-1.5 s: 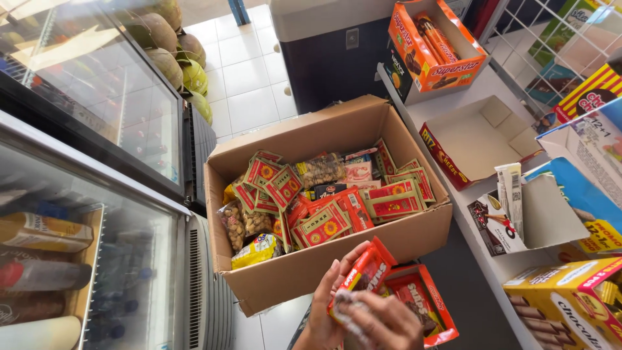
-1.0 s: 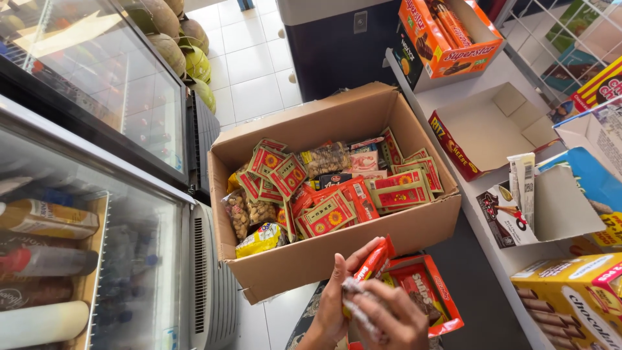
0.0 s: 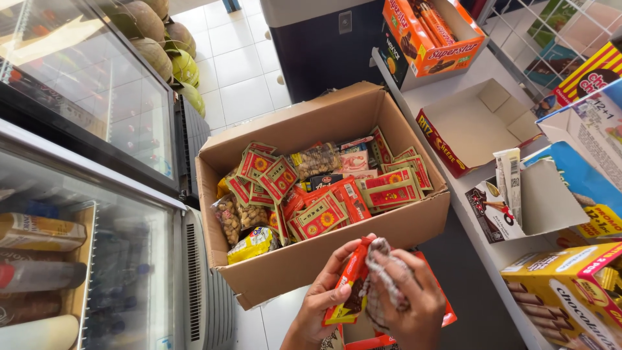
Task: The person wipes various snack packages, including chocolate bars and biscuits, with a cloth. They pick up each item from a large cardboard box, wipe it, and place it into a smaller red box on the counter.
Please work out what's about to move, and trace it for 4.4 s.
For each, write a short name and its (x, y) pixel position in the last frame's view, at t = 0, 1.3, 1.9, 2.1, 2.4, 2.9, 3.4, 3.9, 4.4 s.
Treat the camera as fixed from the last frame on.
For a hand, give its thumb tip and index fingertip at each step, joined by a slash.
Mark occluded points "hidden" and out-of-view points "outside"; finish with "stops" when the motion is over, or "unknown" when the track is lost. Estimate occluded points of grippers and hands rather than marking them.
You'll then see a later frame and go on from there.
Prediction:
checkered cloth: (381, 282) (398, 279) (355, 302) (335, 310) (373, 279) (375, 286) (409, 310) (394, 289) (363, 309)
red Snaps chocolate packet: (352, 282) (368, 284) (309, 270) (311, 267) (351, 284) (362, 279) (375, 283) (374, 285) (369, 270)
left hand: (349, 288)/(361, 241) (342, 278)/(364, 240) (285, 281)/(281, 247) (282, 271)/(286, 238) (322, 282)/(346, 241) (341, 272)/(360, 237) (372, 277)/(364, 237) (365, 291)/(386, 266) (343, 277)/(355, 239)
right hand: (375, 273)/(380, 254) (388, 276)/(393, 257) (346, 311)/(345, 290) (345, 325)/(337, 300) (374, 293)/(367, 264) (375, 304)/(368, 281) (385, 305)/(385, 282) (382, 298)/(386, 278) (362, 317)/(365, 301)

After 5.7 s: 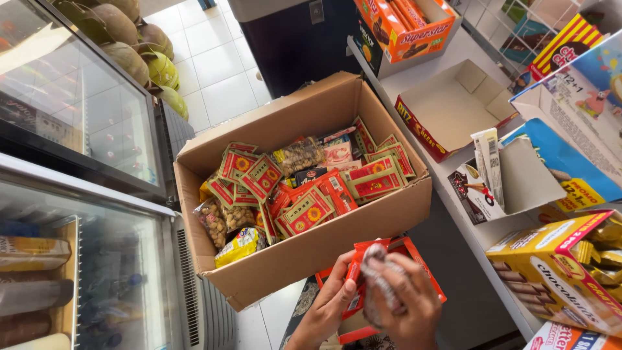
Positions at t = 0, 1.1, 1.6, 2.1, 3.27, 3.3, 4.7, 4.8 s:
checkered cloth: (379, 277) (355, 304) (360, 301) (408, 293) (452, 300) (453, 302) (394, 267) (364, 253)
red Snaps chocolate packet: (356, 276) (346, 271) (346, 266) (368, 297) (400, 276) (407, 280) hidden hidden
left hand: (353, 281)/(363, 254) (333, 260)/(356, 251) (331, 265)/(352, 247) (370, 283)/(364, 250) (383, 275)/(381, 245) (385, 276)/(383, 246) (317, 259)/(319, 246) (292, 250)/(294, 238)
right hand: (369, 285)/(371, 266) (344, 310)/(348, 292) (355, 299)/(359, 279) (394, 285)/(394, 264) (448, 275)/(456, 258) (448, 275)/(456, 258) (388, 265)/(400, 233) (354, 257)/(366, 217)

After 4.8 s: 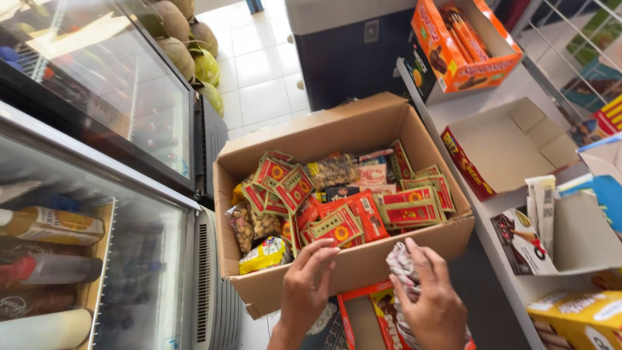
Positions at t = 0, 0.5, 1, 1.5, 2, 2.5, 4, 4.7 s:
checkered cloth: (403, 277) (385, 275) (395, 272) (392, 276) (401, 296) (384, 297) (445, 310) (361, 320)
red Snaps chocolate packet: (336, 205) (336, 205) (321, 195) (392, 260) (395, 272) (389, 265) (384, 279) (364, 292)
left hand: (331, 262)/(335, 251) (335, 211)/(335, 209) (322, 193)/(318, 192) (361, 269)/(356, 268) (357, 274)/(354, 276) (349, 273)/(348, 274) (338, 268)/(338, 270) (349, 270)/(368, 244)
right hand: (392, 280)/(410, 240) (382, 278)/(388, 238) (384, 272)/(400, 246) (387, 277)/(392, 263) (396, 291)/(407, 276) (387, 305)/(392, 285) (438, 297)/(436, 280) (367, 330)/(366, 323)

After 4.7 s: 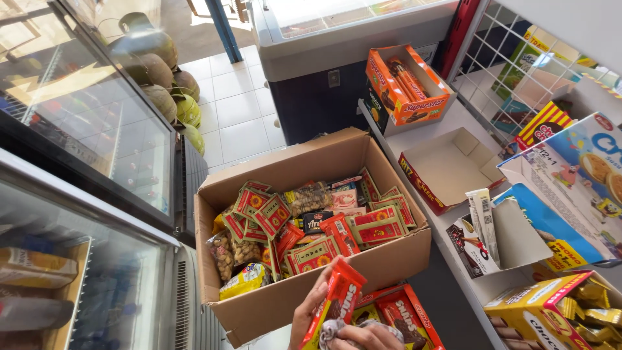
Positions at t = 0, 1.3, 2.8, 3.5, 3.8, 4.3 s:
checkered cloth: (335, 332) (358, 300) outside (352, 318) (335, 335) (333, 338)
red Snaps chocolate packet: (335, 301) (335, 317) (314, 300) (312, 297) (336, 298) (341, 301)
left hand: (321, 282)/(337, 258) (331, 287)/(354, 269) (302, 279)/(319, 254) (285, 287)/(292, 260) (318, 281)/(336, 257) (318, 279)/(342, 264)
right hand: (342, 341)/(340, 333) (352, 305)/(353, 284) (334, 349)/(332, 334) (352, 328)/(352, 301) (340, 344)/(336, 323) outside/(329, 335)

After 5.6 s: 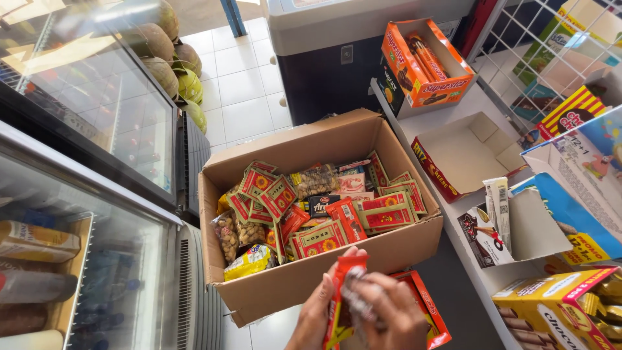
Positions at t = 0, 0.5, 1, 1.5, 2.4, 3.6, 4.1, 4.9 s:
checkered cloth: (358, 297) (356, 297) (342, 320) (366, 289) (363, 325) (449, 326) stops
red Snaps chocolate packet: (342, 297) (348, 277) (337, 287) (345, 291) (350, 302) (376, 321) (377, 317) (383, 324)
left hand: (322, 272)/(353, 251) (328, 292)/(353, 252) (321, 272)/(336, 246) (340, 299)/(355, 269) (341, 278)/(345, 252) (399, 308)/(379, 278) (371, 303)/(374, 282) (374, 340)/(387, 316)
right hand: (359, 303)/(352, 281) (358, 313)/(349, 289) (352, 332)/(339, 314) (364, 298)/(363, 273) (364, 329)/(367, 313) (449, 307)/(456, 289) stops

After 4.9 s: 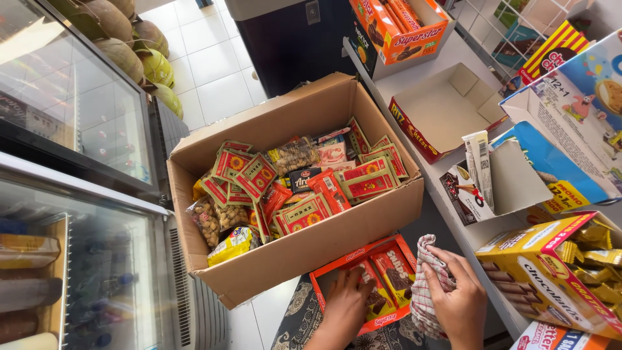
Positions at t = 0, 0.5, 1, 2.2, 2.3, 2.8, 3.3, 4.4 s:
checkered cloth: (428, 287) (426, 282) (429, 269) (331, 247) (362, 235) (376, 244) (349, 263) (397, 245)
red Snaps chocolate packet: (329, 192) (329, 192) (329, 192) (372, 222) (357, 226) (365, 225) (367, 221) (367, 249)
left hand: (361, 307)/(372, 282) (372, 306)/(382, 286) (310, 171)/(317, 165) (327, 235)/(321, 242) (328, 236)/(320, 243) (331, 237)/(331, 242) (335, 250)/(327, 254) (343, 253)/(333, 256)
right hand: (425, 265)/(432, 248) (426, 266)/(431, 248) (427, 268)/(431, 252) (339, 255)/(337, 233) (367, 244)/(366, 223) (373, 251)/(379, 229) (354, 270)/(350, 249) (395, 252)/(401, 227)

